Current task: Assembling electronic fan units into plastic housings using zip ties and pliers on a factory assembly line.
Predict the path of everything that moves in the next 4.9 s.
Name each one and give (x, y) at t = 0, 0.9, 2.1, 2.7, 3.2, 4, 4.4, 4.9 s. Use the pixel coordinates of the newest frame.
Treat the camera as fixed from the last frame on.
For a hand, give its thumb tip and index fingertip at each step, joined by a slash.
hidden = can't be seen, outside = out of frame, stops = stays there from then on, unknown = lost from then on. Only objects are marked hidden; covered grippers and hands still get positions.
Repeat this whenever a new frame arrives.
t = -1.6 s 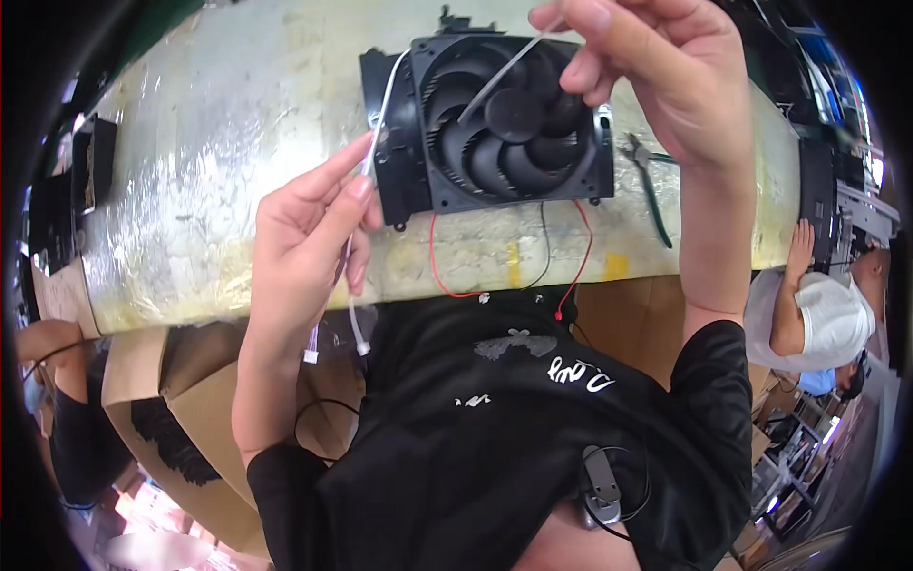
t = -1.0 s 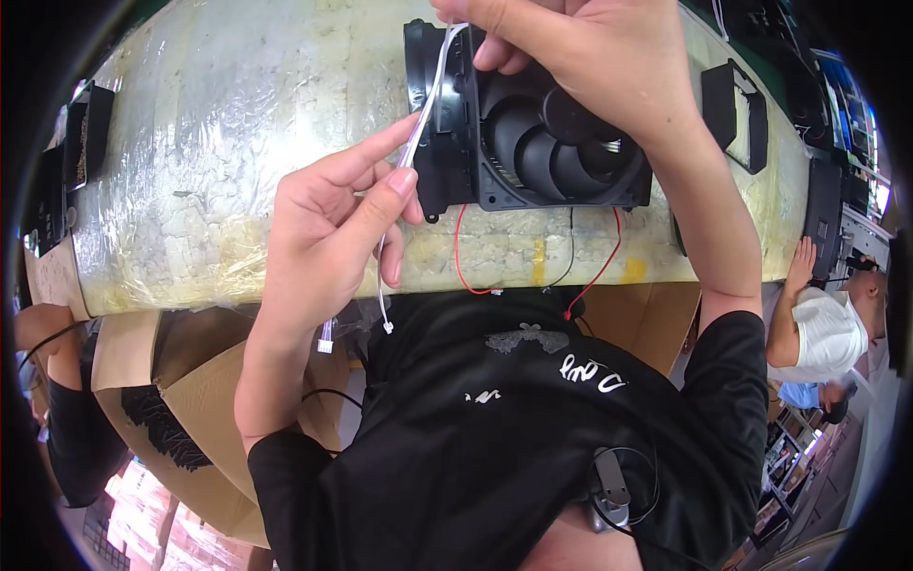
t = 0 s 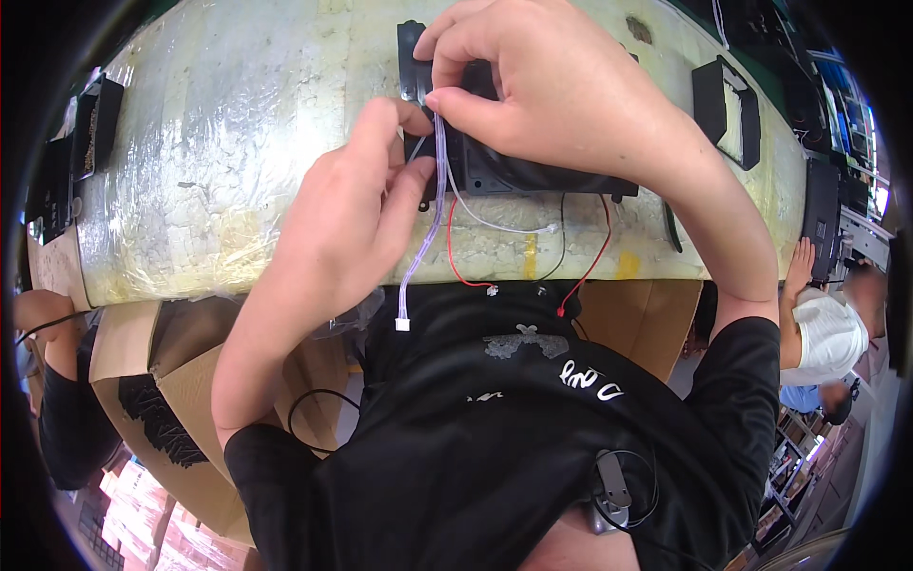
white zip tie: (422, 140) (436, 118) (439, 117) (450, 122) (451, 129) (453, 127) (444, 109) (437, 124)
left hand: (417, 167)/(405, 130) (429, 127)/(414, 89) (439, 137)/(394, 77) (449, 147)/(396, 75) (452, 142)/(399, 76) (449, 134)/(399, 89) (435, 122)/(388, 93) (426, 129)/(381, 97)
right hand: (454, 89)/(480, 90) (456, 88)/(453, 96) (457, 94)/(455, 99) (449, 101)/(469, 105) (473, 110)/(494, 108) (476, 133)/(477, 109) (468, 113)/(468, 93) (462, 106)/(469, 96)

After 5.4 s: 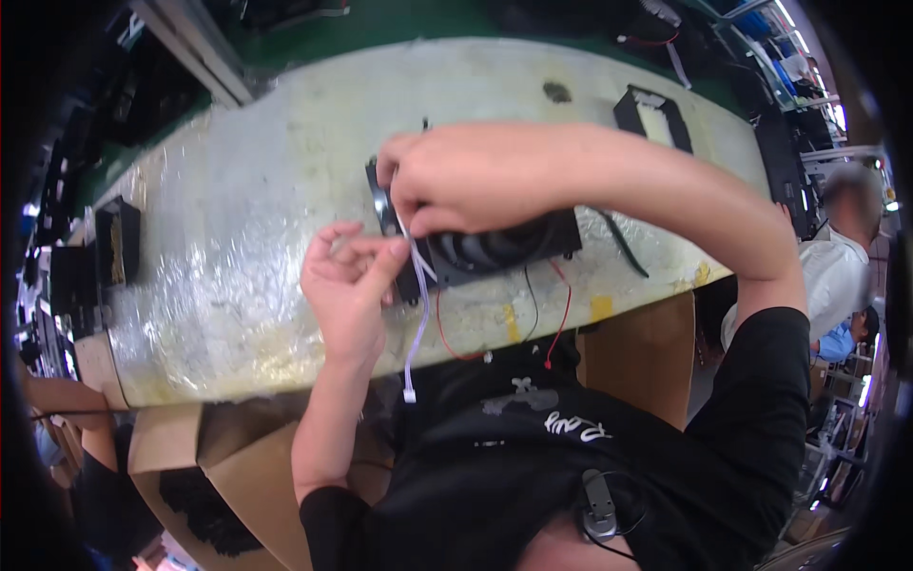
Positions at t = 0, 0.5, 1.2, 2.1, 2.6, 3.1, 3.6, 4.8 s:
black fan unit with heatsink and wires: (482, 221) (483, 220) (483, 217) (480, 208) (472, 218) (465, 222) (462, 216) (474, 211)
white zip tie: (407, 238) (410, 231) (414, 235) (398, 243) (426, 298) (398, 281) (407, 276) (414, 279)
green-handled cutting pliers: (616, 231) (616, 231) (616, 231) (616, 231) (616, 231) (562, 270) (466, 280) (620, 220)
left hand: (399, 244)/(360, 226) (401, 244)/(365, 229) (411, 246)/(372, 224) (396, 243)/(391, 231) (423, 293)/(431, 276) (393, 295)/(391, 283) (399, 282)/(397, 277) (326, 371)/(317, 360)
right hand: (428, 233)/(432, 222) (422, 222)/(432, 208) (429, 237)/(429, 216) (448, 326)/(450, 322) (612, 228)/(616, 190) (581, 279)/(547, 242) (532, 297)/(477, 258) (611, 237)/(619, 197)

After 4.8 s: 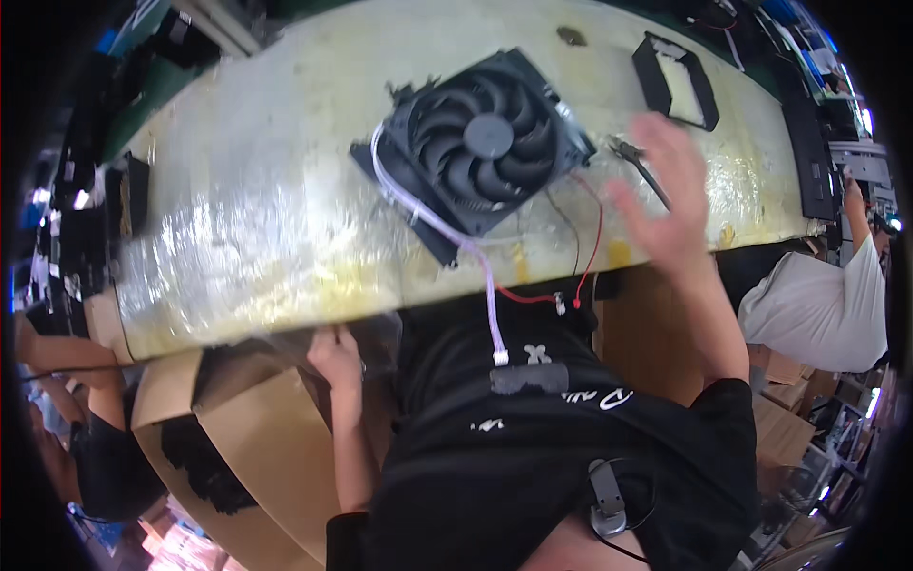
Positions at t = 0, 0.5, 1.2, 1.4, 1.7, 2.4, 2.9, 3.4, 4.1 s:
black fan unit with heatsink and wires: (478, 146) (512, 115) (770, 192) (743, 140) (736, 102) (558, 192) (532, 178) (549, 187) (538, 186)
black plastic housing: hidden outside outside outside (477, 136) (436, 119) (450, 124) (452, 132) (457, 143)
left hand: (336, 323)/(327, 311) (413, 6)/(401, 26) outside outside (431, 207)/(366, 166) (370, 153)/(333, 130) (368, 177)/(353, 148) (366, 187)/(355, 159) (362, 153)/(354, 131)
right hand: (621, 175)/(626, 130) (558, 168)/(535, 98) (793, 247)/(775, 189) (762, 208)/(769, 179) (773, 168)/(769, 125) (657, 190)/(575, 169) (615, 188)/(556, 156) (633, 208)/(584, 162) (603, 205)/(559, 164)

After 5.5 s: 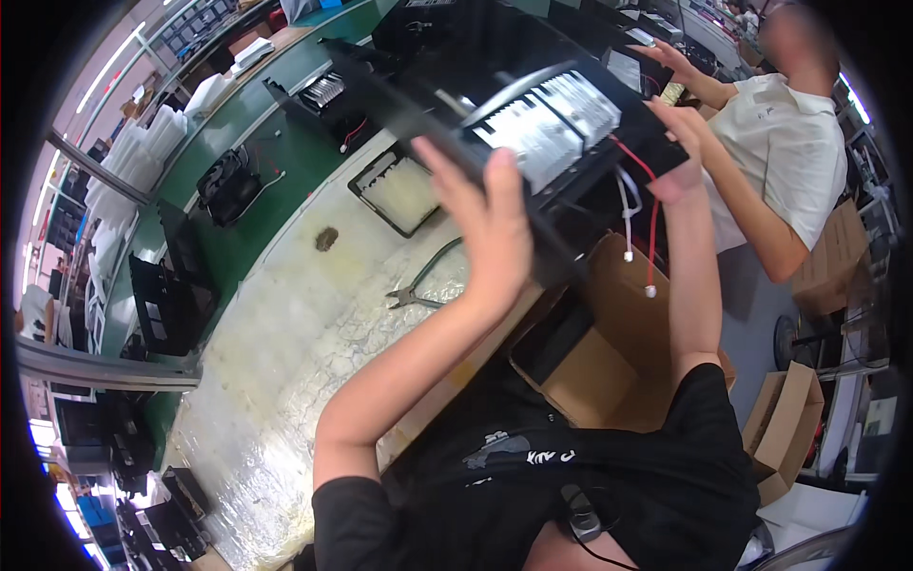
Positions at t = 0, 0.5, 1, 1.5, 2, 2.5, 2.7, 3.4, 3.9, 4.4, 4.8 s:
black fan unit with heatsink and wires: (549, 131) (567, 151) (553, 148) stops
black plastic housing: (492, 114) (534, 138) (514, 152) stops
black fan unit with heatsink and wires: (231, 186) (231, 186) (241, 170) (259, 152) (212, 187) (278, 488) (317, 466) (349, 451) (343, 416) (323, 383) (326, 383)
left hand: (501, 153)/(418, 142) (555, 160)/(479, 164) (222, 169)/(222, 214) (251, 143)/(245, 162) (216, 219)/(192, 226) (327, 530)/(213, 439) (368, 531)/(296, 431) (307, 462)/(311, 443) (314, 482)/(285, 458) (299, 438)/(295, 420) (302, 437)/(294, 419)
right hand: (660, 106)/(633, 101) (649, 131)/(623, 127) (726, 150)/(698, 118) (546, 219)/(537, 190) (417, 224)/(356, 183) (278, 507)/(179, 424) (308, 520)/(217, 419) (352, 501)/(254, 400) (327, 385)/(313, 325) (347, 245)/(348, 204) (423, 165)/(428, 158)

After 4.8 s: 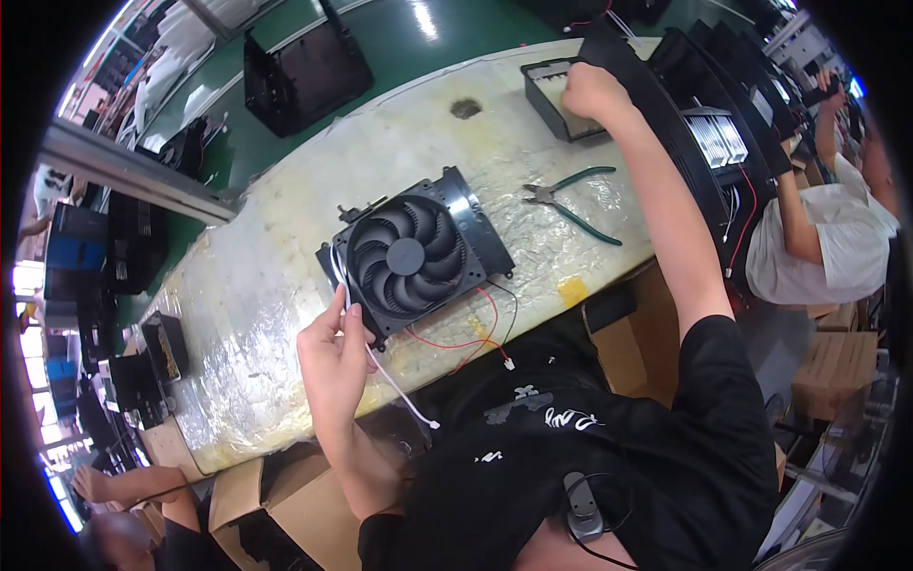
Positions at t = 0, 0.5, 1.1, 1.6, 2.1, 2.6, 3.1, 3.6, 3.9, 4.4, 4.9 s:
black fan unit with heatsink and wires: (411, 254) (414, 254) (381, 263) (387, 272) (398, 267) stops
white zip tie: hidden hidden (355, 235) (343, 279) (336, 264) (350, 293) (356, 309) (354, 300) stops
left hand: (355, 309)/(347, 287) (350, 309)/(345, 284) (358, 305)/(374, 292) (349, 320)/(367, 324) (344, 317)/(347, 293) (349, 321)/(362, 297) (361, 323)/(349, 284) (348, 313)/(353, 296) (351, 304)/(350, 286) (361, 305)/(344, 277) (362, 307)/(346, 279)
right hand: (571, 92)/(574, 89) (571, 91)/(579, 103) (360, 253)/(347, 250) (337, 255)/(319, 252) (313, 231)/(316, 228) (329, 252)/(335, 250) (341, 285)/(354, 275) (349, 287)/(362, 274) (352, 280)/(365, 275) (353, 281)/(357, 281) (354, 280)/(358, 280)

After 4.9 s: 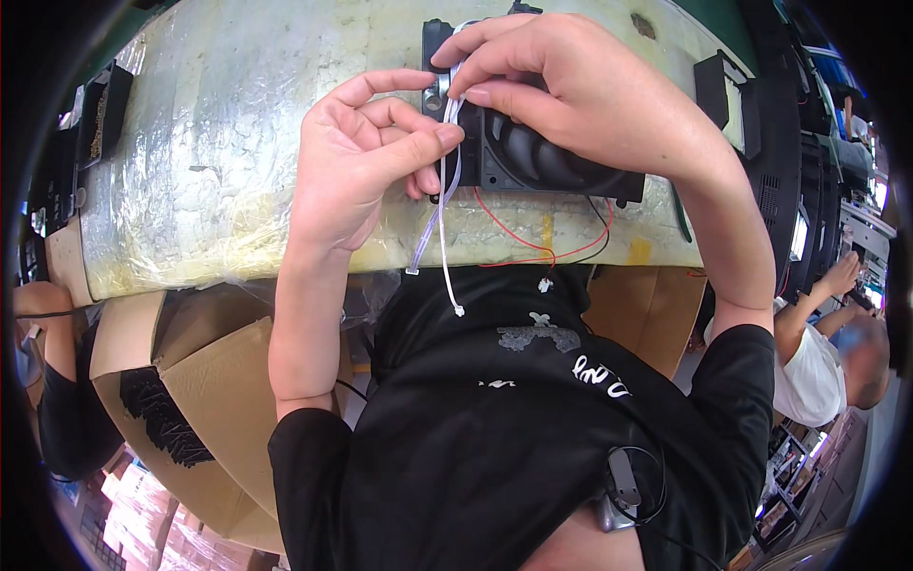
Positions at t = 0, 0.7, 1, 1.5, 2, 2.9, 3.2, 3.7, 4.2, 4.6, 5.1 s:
green-handled cutting pliers: (680, 217) (680, 217) (680, 217) (680, 217) (680, 217) (709, 195) (506, 112) (492, 128) (688, 164) stops
black fan unit with heatsink and wires: (538, 123) (541, 125) (540, 123) (543, 120) (538, 102) (534, 107) (529, 100) (531, 103) (543, 101) (528, 113) (601, 83)
white zip tie: (454, 111) (452, 111) (451, 110) (454, 102) (451, 121) (401, 109) (418, 91) (422, 103) (431, 112) hidden hidden
left hand: (448, 132)/(433, 84) (450, 126)/(431, 76) (451, 125)/(429, 73) (462, 109)/(436, 66) (453, 139)/(456, 125) (408, 118)/(412, 100) (410, 101)/(412, 95) (416, 105)/(418, 98) (291, 280)/(302, 276) (357, 333)/(349, 324) outside
right hand: (485, 91)/(472, 94) (482, 91)/(465, 91) (480, 99)/(471, 97) (478, 99)/(490, 93) (495, 171)/(512, 155) (688, 181)/(695, 145) (569, 156)/(522, 65) (572, 166)/(530, 113) (687, 170)/(720, 136) (534, 148)/(519, 85) (639, 140)/(673, 64)

